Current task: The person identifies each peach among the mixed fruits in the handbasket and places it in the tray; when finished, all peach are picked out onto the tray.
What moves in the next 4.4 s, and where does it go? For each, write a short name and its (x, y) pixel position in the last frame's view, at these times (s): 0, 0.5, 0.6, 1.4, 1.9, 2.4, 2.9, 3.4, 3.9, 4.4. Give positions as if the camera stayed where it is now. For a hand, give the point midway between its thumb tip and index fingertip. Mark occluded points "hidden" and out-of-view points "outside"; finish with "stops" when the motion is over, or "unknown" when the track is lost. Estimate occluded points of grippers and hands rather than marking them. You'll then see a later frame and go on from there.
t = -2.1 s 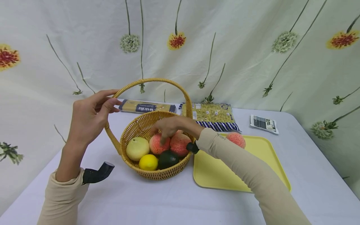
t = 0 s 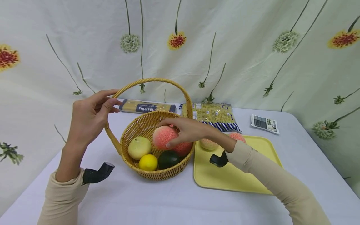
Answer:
pink peach: (165, 138) (179, 138) (182, 139) (197, 143) (206, 145) (218, 143) (229, 141) (239, 141) (248, 139) (256, 138)
right hand: (155, 136) (168, 136) (172, 135) (189, 141) (197, 143) (209, 140) (221, 139) (231, 138) (239, 137) (247, 135)

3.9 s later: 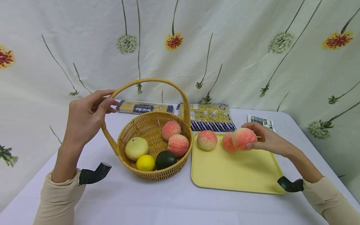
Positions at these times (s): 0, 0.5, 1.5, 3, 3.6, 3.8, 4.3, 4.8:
pink peach: (245, 139) (252, 137) (258, 143) stops
right hand: (236, 137) (244, 135) (249, 139) (248, 141) (245, 131) (239, 130) (214, 131) (189, 132)

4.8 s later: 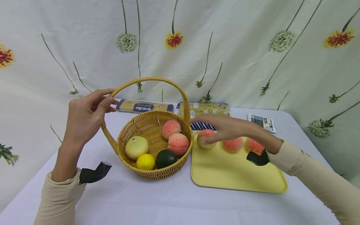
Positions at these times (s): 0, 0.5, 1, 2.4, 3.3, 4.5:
pink peach: (178, 144) (178, 144) (178, 144) (175, 145) (180, 136) (198, 134)
right hand: (188, 131) (174, 134) (168, 140) (165, 145) (169, 133) (188, 132)

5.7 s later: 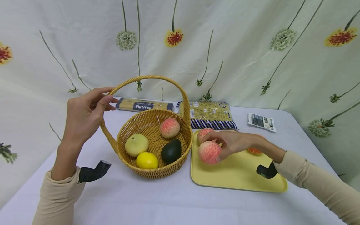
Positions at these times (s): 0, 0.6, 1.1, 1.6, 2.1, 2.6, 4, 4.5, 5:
pink peach: (210, 152) (210, 158) (210, 159) (207, 160) stops
right hand: (202, 151) (201, 156) (200, 156) (199, 155) (198, 156) (200, 156) (193, 141) (180, 132) (165, 128)

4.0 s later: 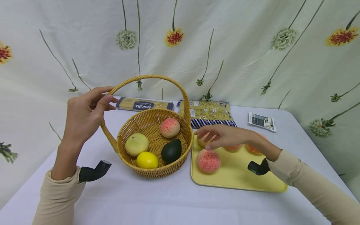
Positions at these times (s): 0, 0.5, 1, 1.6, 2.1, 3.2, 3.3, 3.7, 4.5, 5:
right hand: (193, 141) (180, 132) (165, 127) (158, 122) (152, 120) (158, 127) (158, 127) (158, 129) (155, 127) (156, 124)

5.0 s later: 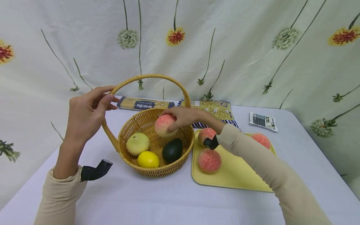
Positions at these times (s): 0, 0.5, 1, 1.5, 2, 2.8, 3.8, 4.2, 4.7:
pink and cream peach: (167, 126) (171, 126) (175, 128) (183, 130) (197, 135) (226, 146) (240, 158) (238, 160) (237, 161)
right hand: (157, 123) (162, 123) (166, 125) (174, 128) (189, 132) (219, 144) (231, 156) (230, 158) (229, 159)

